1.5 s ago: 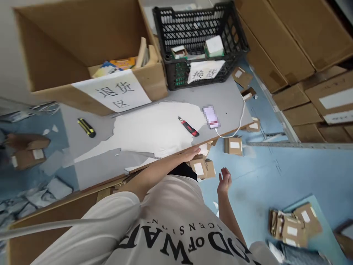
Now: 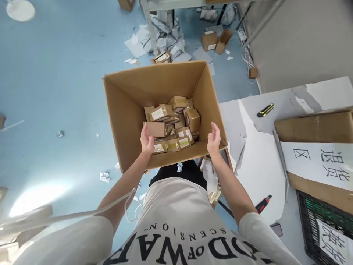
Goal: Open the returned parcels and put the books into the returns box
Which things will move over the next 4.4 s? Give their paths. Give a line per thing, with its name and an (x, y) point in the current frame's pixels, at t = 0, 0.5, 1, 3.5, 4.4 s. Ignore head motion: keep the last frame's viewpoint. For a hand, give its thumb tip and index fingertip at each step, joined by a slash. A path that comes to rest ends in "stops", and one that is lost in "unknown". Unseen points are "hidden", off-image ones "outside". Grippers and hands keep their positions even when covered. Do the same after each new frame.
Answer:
brown cardboard parcel with white label: (156, 130) (156, 130) (153, 128) (272, 187) (262, 180)
left hand: (152, 138)/(147, 123) (144, 131)/(139, 124) (143, 127)/(140, 127) (274, 176)/(269, 163) (250, 171)/(253, 164)
right hand: (210, 135)/(213, 124) (181, 125)/(183, 119) (165, 127)/(168, 123) (284, 210)/(279, 199) (252, 197)/(258, 193)

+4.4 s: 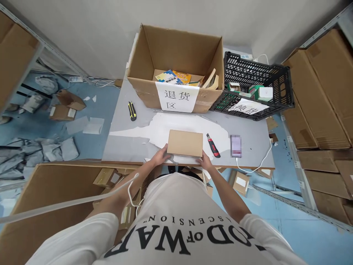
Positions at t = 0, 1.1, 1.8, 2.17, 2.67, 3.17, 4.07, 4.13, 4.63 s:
left hand: (170, 157)/(170, 146) (166, 142)/(168, 147) (169, 155)/(170, 148) (167, 145)/(167, 147) (169, 144)/(167, 152) unknown
right hand: (197, 159)/(199, 148) (203, 143)/(200, 146) (199, 156)/(197, 148) (201, 147)/(200, 151) (198, 146)/(199, 152) (199, 159)/(201, 147) (201, 146)/(203, 151) stops

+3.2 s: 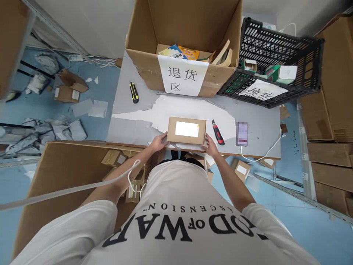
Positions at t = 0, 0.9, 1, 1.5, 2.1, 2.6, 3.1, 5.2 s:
brown cardboard parcel with white label: (186, 131) (189, 131) (189, 130) (189, 131) (189, 131) (187, 130) (188, 131) (189, 123)
red and black utility knife: (218, 133) (218, 133) (218, 133) (218, 133) (218, 133) (218, 133) (218, 133) (215, 112)
right hand: (202, 145)/(205, 134) (205, 131)/(207, 137) (205, 131)/(207, 137) (206, 131)/(205, 135) (201, 143)/(201, 133) (203, 133)/(203, 137) (203, 133)/(201, 138) (214, 123)/(213, 111)

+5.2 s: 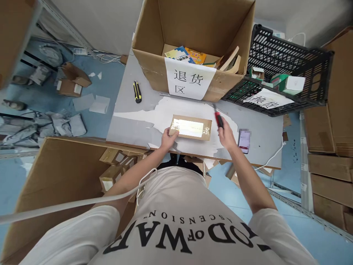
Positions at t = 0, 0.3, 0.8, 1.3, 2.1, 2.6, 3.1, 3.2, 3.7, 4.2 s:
red and black utility knife: (219, 119) (184, 126) (195, 128) (223, 133) (218, 142) (219, 145) (219, 156) (219, 155) (213, 144) (216, 116)
left hand: (178, 132)/(172, 128) (177, 132)/(172, 128) (177, 130)/(173, 125) (178, 130)/(174, 126) (188, 140)/(186, 116) (187, 139)/(187, 116) (187, 139)/(187, 115) (187, 139)/(187, 115) (179, 116)/(179, 116) (177, 137)/(177, 136)
right hand: (217, 130)/(217, 118) (194, 130)/(181, 124) (203, 130)/(189, 126) (239, 139)/(220, 132) (220, 145)/(222, 137) (221, 148)/(220, 139) (220, 159)/(220, 150) (221, 160)/(220, 151) (215, 143)/(213, 143) (216, 116)/(215, 118)

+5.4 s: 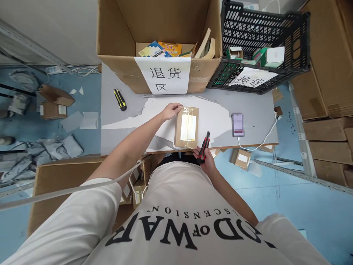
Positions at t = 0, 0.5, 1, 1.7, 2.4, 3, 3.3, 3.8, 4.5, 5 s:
brown cardboard parcel with white label: (186, 127) (180, 120) (180, 122) (180, 122) (181, 123) (179, 121) stops
red and black utility knife: (204, 146) (205, 121) (202, 127) (204, 130) (203, 142) (210, 132) (207, 129) (200, 136) stops
left hand: (183, 108)/(184, 107) (161, 122)/(161, 118) (167, 131)/(167, 113) (178, 133)/(174, 113) (178, 132)/(174, 112) (178, 131)/(177, 120) (178, 138)/(179, 127) (178, 144)/(178, 130) (170, 137)/(167, 118) (165, 134)/(162, 112)
right hand: (205, 147)/(204, 146) (210, 117)/(208, 118) (207, 124)/(207, 123) (208, 134)/(208, 125) (208, 146)/(206, 136) (213, 140)/(211, 129) (210, 135)/(211, 126) (185, 123)/(182, 114) (188, 108)/(188, 100) (186, 132)/(185, 124)

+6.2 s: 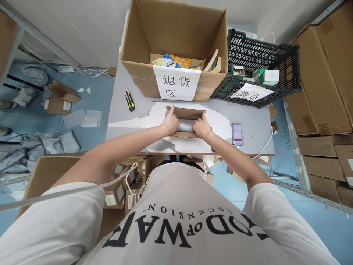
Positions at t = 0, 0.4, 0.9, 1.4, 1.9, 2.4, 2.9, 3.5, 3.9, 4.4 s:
black crossword book: hidden hidden hidden hidden hidden hidden (185, 116) (197, 115) (194, 113) (190, 115)
white translucent wrapping sheet: (186, 126) (186, 126) (181, 124) (179, 124) (180, 120) (185, 115) (182, 100) (130, 113) (138, 122) (138, 122)
left hand: (183, 132)/(180, 127) (176, 137)/(168, 114) (176, 138)/(167, 113) (175, 139)/(167, 113) (176, 128)/(163, 109) (185, 116)/(183, 114) (181, 122)/(181, 119) (131, 125)/(129, 125) (157, 127)/(148, 119) (180, 135)/(180, 131)
right hand: (194, 129)/(194, 128) (192, 140)/(203, 120) (187, 131)/(187, 121) (190, 124)/(185, 121) (191, 117)/(187, 115) (184, 99)/(178, 105) (194, 127)/(196, 110) (204, 130)/(206, 119) (200, 128)/(202, 119) (196, 130)/(200, 119)

